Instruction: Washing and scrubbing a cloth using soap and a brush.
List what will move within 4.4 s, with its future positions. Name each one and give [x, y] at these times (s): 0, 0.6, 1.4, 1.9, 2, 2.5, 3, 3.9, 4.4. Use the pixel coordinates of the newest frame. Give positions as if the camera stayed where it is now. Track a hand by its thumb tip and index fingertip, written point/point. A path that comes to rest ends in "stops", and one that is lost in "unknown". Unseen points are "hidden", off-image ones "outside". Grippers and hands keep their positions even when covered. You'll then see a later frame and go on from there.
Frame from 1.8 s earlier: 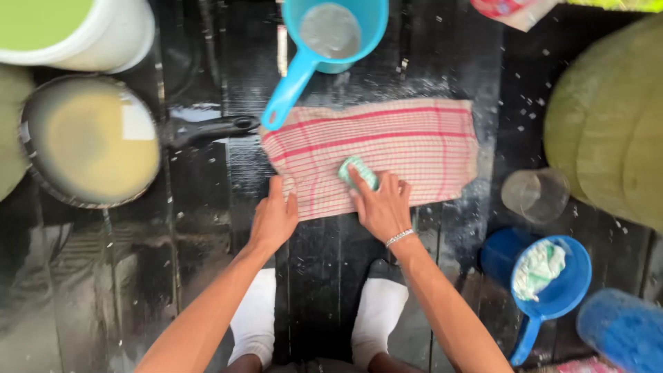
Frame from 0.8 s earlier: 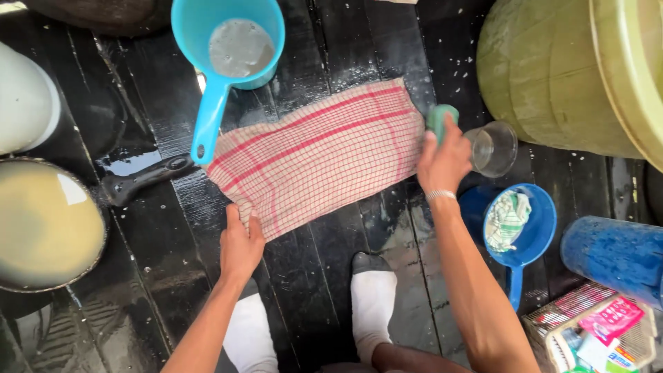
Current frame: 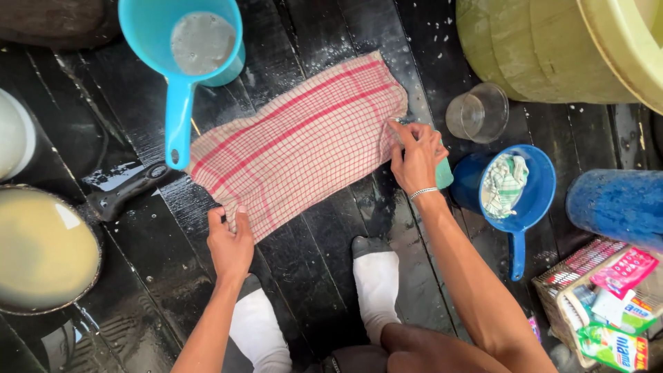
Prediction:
red and white checkered cloth: [298, 147] [302, 146] [306, 144] [308, 153] [307, 149] [329, 88] [308, 122] [305, 128] [308, 121]
green scrub brush: [440, 168] [440, 168] [440, 168] [440, 168] [440, 168] [440, 168] [440, 168] [356, 117] [291, 163]
left hand: [242, 208]/[230, 213] [243, 208]/[232, 213] [238, 203]/[242, 210] [216, 187]/[223, 194] [209, 181]/[217, 186] [182, 119]/[201, 128] [242, 186]/[249, 189] [246, 204]/[238, 209] [243, 204]/[234, 207]
right hand: [394, 147]/[390, 125] [415, 151]/[417, 146] [424, 143]/[418, 120] [422, 181]/[419, 183] [423, 168]/[414, 168] [485, 19]/[475, 31] [425, 121]/[437, 97] [358, 127]/[369, 122] [288, 182]/[289, 168]

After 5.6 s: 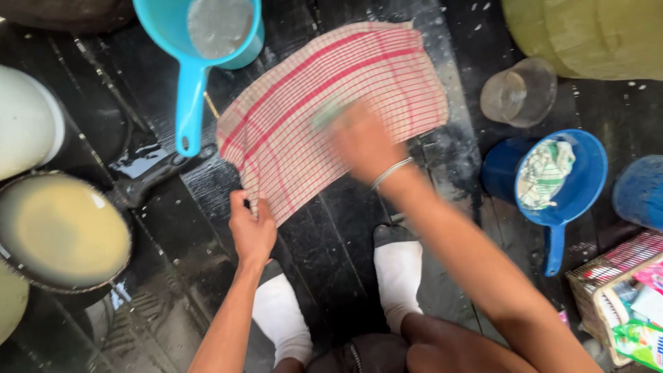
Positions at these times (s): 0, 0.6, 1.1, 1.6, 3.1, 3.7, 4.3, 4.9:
green scrub brush: [331, 117] [418, 64] [406, 71] [312, 134] [388, 102] [369, 109] [303, 176] [352, 115]
right hand: [337, 141]/[332, 127] [401, 74]/[415, 61] [394, 83]/[405, 69] [313, 153]/[307, 133] [382, 119]/[388, 92] [363, 131]/[365, 105] [301, 195]/[288, 174] [351, 136]/[354, 123]

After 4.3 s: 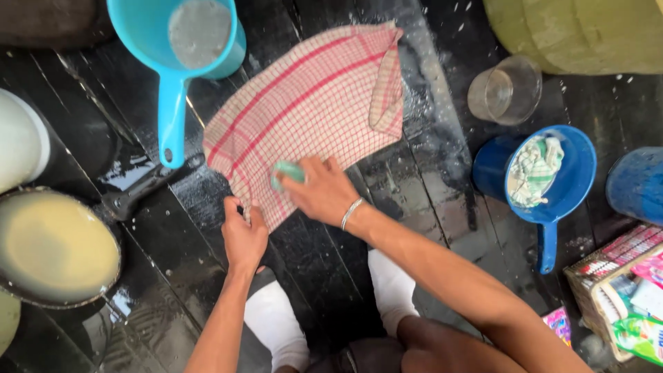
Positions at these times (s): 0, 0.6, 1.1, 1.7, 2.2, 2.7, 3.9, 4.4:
green scrub brush: [291, 176] [336, 113] [428, 64] [415, 67] [371, 73] [308, 141] [399, 101] [419, 119]
right hand: [292, 196]/[277, 175] [340, 134]/[342, 121] [416, 74]/[430, 48] [409, 79]/[418, 52] [375, 89]/[374, 67] [316, 165]/[301, 142] [405, 105]/[422, 80] [420, 119]/[439, 92]

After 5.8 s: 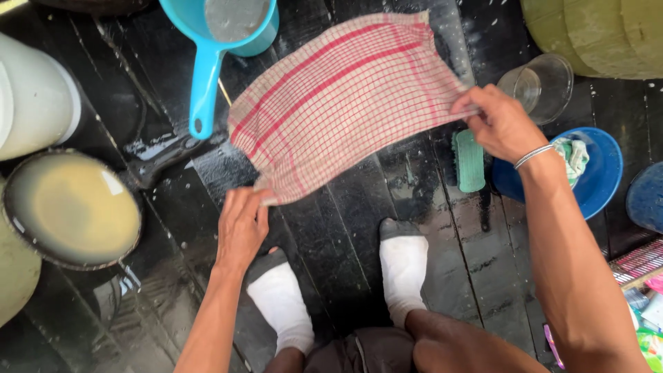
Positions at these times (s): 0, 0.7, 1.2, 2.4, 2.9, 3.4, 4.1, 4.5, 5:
red and white checkered cloth: [342, 106] [367, 142] [341, 140] [344, 138] [345, 140] [344, 134] stops
green scrub brush: [468, 161] [468, 161] [468, 161] [468, 161] [452, 190] [331, 124] [337, 108] [348, 84] [432, 61]
left hand: [264, 205]/[268, 188] [199, 178]/[185, 173] [242, 148]/[238, 148] [250, 146]/[242, 153] [260, 159]/[252, 166] [255, 168]/[254, 169] [252, 178]/[251, 176] stops
right hand: [470, 120]/[459, 102] [554, 38]/[551, 45] [429, 83]/[435, 77] [468, 117]/[486, 109] [435, 194]/[488, 167] [334, 137]/[329, 103] [340, 127]/[341, 108] [351, 111]/[355, 98] [427, 69]/[446, 53]

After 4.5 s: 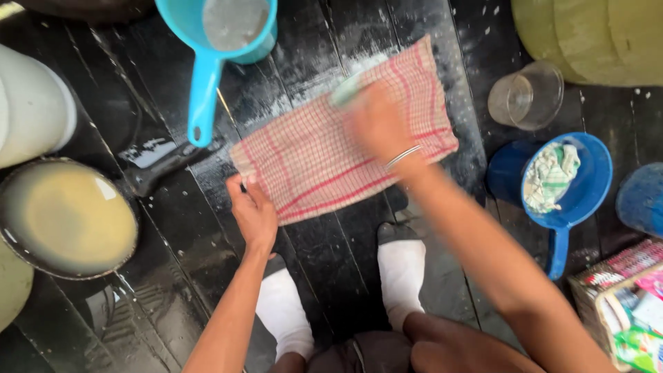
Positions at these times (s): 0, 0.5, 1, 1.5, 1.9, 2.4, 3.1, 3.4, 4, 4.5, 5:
green scrub brush: [349, 93] [433, 72] [418, 105] [335, 153] [427, 103] [445, 113] [450, 122] [328, 185] [386, 109] [435, 90] [319, 149]
right hand: [347, 118]/[351, 105] [421, 78]/[439, 62] [410, 116]/[425, 98] [329, 165]/[339, 147] [416, 109]/[433, 91] [430, 118]/[446, 98] [437, 126]/[455, 110] [323, 204]/[321, 180] [380, 121]/[385, 110] [427, 99]/[440, 79] [319, 169]/[316, 152]

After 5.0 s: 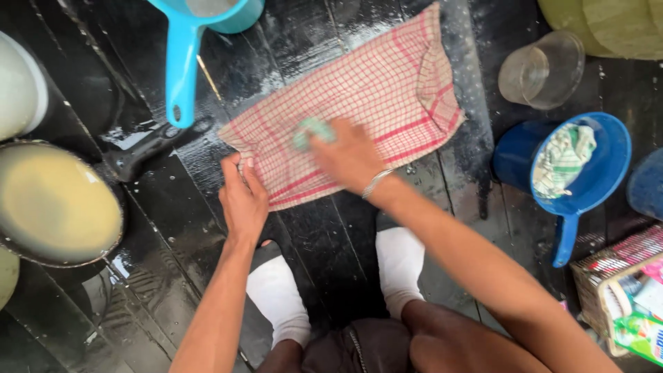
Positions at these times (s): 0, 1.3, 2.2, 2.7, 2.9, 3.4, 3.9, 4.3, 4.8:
red and white checkered cloth: [344, 116] [344, 117] [346, 117] [344, 118] [345, 113] [346, 118] [344, 122] [302, 147] [189, 228]
green scrub brush: [314, 135] [339, 125] [348, 113] [305, 149] [372, 91] [327, 133] [435, 120] [380, 139] [380, 139]
left hand: [250, 161]/[242, 157] [248, 158]/[241, 154] [246, 159]/[239, 155] [246, 158]/[240, 152] [245, 160]/[239, 151] [248, 160]/[242, 151] [252, 163]/[238, 155] [264, 177]/[258, 151] [360, 128]/[360, 99]
right hand: [315, 155]/[313, 138] [339, 140]/[343, 113] [352, 135]/[346, 122] [310, 168]/[294, 149] [369, 112]/[362, 85] [329, 153]/[325, 137] [425, 128]/[446, 96] [410, 83]/[437, 55] [486, 76]/[490, 67]

